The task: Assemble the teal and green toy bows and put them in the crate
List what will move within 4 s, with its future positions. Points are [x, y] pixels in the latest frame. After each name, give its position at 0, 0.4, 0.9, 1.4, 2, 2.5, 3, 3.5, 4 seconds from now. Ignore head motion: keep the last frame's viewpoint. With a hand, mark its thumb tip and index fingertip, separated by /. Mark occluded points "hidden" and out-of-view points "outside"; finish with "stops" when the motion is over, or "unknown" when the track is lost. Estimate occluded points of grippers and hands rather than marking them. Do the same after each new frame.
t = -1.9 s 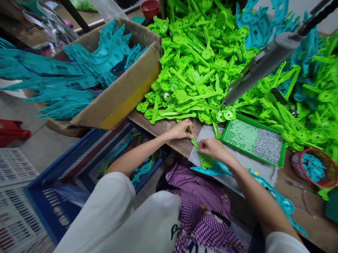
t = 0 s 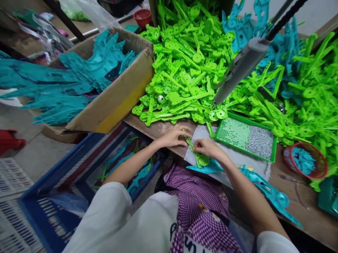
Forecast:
left hand: [188, 146]/[192, 138] [188, 143]/[192, 139] [188, 140]/[191, 139] [188, 138]/[190, 138] [187, 140]/[189, 140] [192, 144]/[195, 141] [198, 153]/[198, 152] [198, 153]/[201, 154] [192, 152]/[199, 156]
right hand: [195, 149]/[195, 150] [195, 150]/[192, 142] [194, 149]/[188, 142] [195, 149]/[188, 142] [195, 150]/[198, 149] [197, 160]/[198, 157] [203, 160]/[201, 158] [213, 165]/[205, 159] [212, 165]/[205, 158]

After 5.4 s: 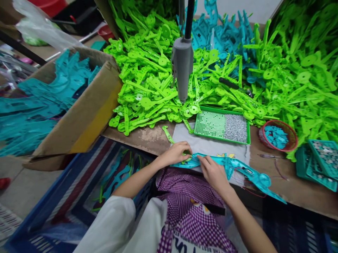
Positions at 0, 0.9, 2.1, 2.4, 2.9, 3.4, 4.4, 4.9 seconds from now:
teal toy bow body: [230, 164] [228, 164] [230, 164] [230, 163] [231, 164] [231, 163] [237, 165] [228, 165]
green bow limb base half: [173, 143] [171, 140] [172, 141] [172, 142] [174, 143] [174, 143] [174, 144] [178, 149]
left hand: [190, 156]/[192, 155] [190, 157]/[192, 157] [194, 158]/[197, 158] [194, 158]/[196, 158] [193, 158]/[197, 158] [194, 159]/[196, 159] [194, 158]/[196, 159] [175, 141]/[178, 139]
right hand: [201, 164]/[197, 157] [199, 158]/[200, 160] [202, 158]/[201, 160] [202, 157]/[201, 158] [201, 156]/[203, 158] [201, 157]/[204, 160] [212, 158]/[213, 160] [200, 132]/[198, 132]

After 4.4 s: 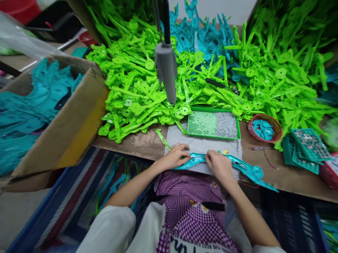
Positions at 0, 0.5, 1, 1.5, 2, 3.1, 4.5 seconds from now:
teal toy bow body: [230, 161] [222, 162] stops
green bow limb base half: [168, 147] [172, 152] [172, 152] [172, 152] [172, 152] [169, 153] [174, 152]
translucent plastic blade insert: hidden hidden hidden hidden hidden [140, 158] [151, 149]
left hand: [189, 159]/[191, 160] [168, 144]/[171, 141] [156, 144]/[157, 138] [156, 144]/[158, 139] [157, 145]/[158, 139] [155, 160]/[153, 156] [167, 152]/[164, 145]
right hand: [207, 157]/[208, 159] [191, 133]/[189, 133] [242, 103]/[240, 102] [236, 102]/[234, 101] [244, 95]/[243, 95] [172, 154]/[169, 151] [164, 143]/[163, 143]

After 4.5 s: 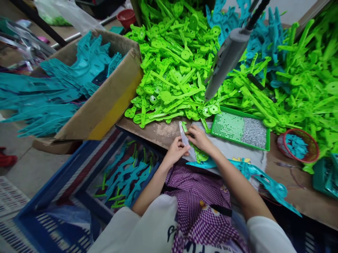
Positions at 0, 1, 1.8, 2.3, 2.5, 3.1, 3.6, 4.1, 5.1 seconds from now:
green bow limb base half: [195, 148] [195, 148] [195, 147] [194, 147] [195, 146] [205, 149] [205, 149] [205, 149] hidden
translucent plastic blade insert: [185, 141] [187, 141] [190, 142] [190, 143] [189, 143] [194, 142] stops
left hand: [191, 146]/[186, 139] [192, 146]/[182, 137] [193, 148]/[182, 131] [191, 147]/[185, 132] [187, 145]/[181, 132] [181, 141]/[181, 143] [263, 148]/[262, 144] [205, 142]/[206, 142] [184, 139]/[185, 129]
right hand: [187, 136]/[186, 137] [188, 135]/[186, 136] [189, 135]/[186, 133] [190, 134]/[184, 131] [190, 133]/[185, 131] [221, 133]/[215, 129] [265, 166]/[263, 160] [218, 114]/[220, 105] [209, 153]/[202, 150]

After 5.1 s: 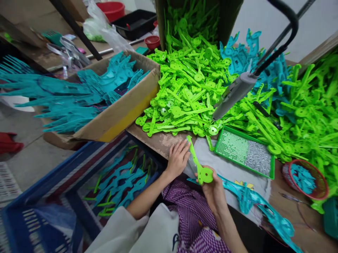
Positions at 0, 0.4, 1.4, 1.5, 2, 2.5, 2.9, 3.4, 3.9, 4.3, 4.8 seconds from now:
teal toy bow body: [246, 196] [246, 196] [246, 196] [246, 196] [246, 196] [246, 196] [246, 196] [248, 195] [256, 189] [256, 188] [259, 189]
left hand: [188, 153]/[190, 143] [189, 151]/[191, 142] [190, 151]/[192, 141] [191, 151]/[193, 142] [192, 151]/[194, 142] [194, 151]/[196, 141] [195, 151]/[196, 141] [196, 152]/[195, 142] [196, 156]/[196, 147] [203, 165]/[202, 161] [202, 165]/[200, 160]
right hand: [211, 171]/[205, 168] [208, 170]/[203, 167] [209, 172]/[203, 167] [207, 175]/[202, 168] [196, 181]/[200, 167] [197, 180]/[200, 168] [199, 181]/[200, 167] [203, 182]/[199, 173] [210, 184]/[207, 174] [210, 187]/[209, 175] [216, 180]/[213, 171]

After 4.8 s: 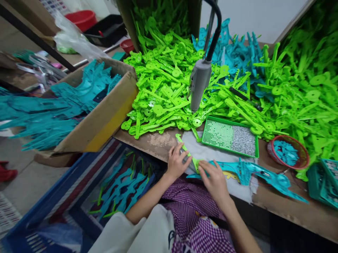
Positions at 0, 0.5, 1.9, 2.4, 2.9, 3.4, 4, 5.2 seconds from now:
gray electric screwdriver: [200, 83] [211, 81] [239, 107] [180, 113] [173, 120] [228, 102] [228, 103] [207, 133]
left hand: [190, 157]/[188, 153] [189, 156]/[188, 153] [189, 155]/[188, 152] [190, 157]/[189, 153] [190, 157]/[189, 152] [190, 156]/[189, 153] [190, 156]/[189, 153] [191, 157]/[183, 143]
right hand: [201, 168]/[197, 160] [205, 83]/[207, 76] [239, 106]/[227, 108] [173, 116]/[172, 119] [163, 123]/[168, 124] [226, 100]/[219, 103] [226, 101]/[219, 105] [210, 144]/[192, 136]

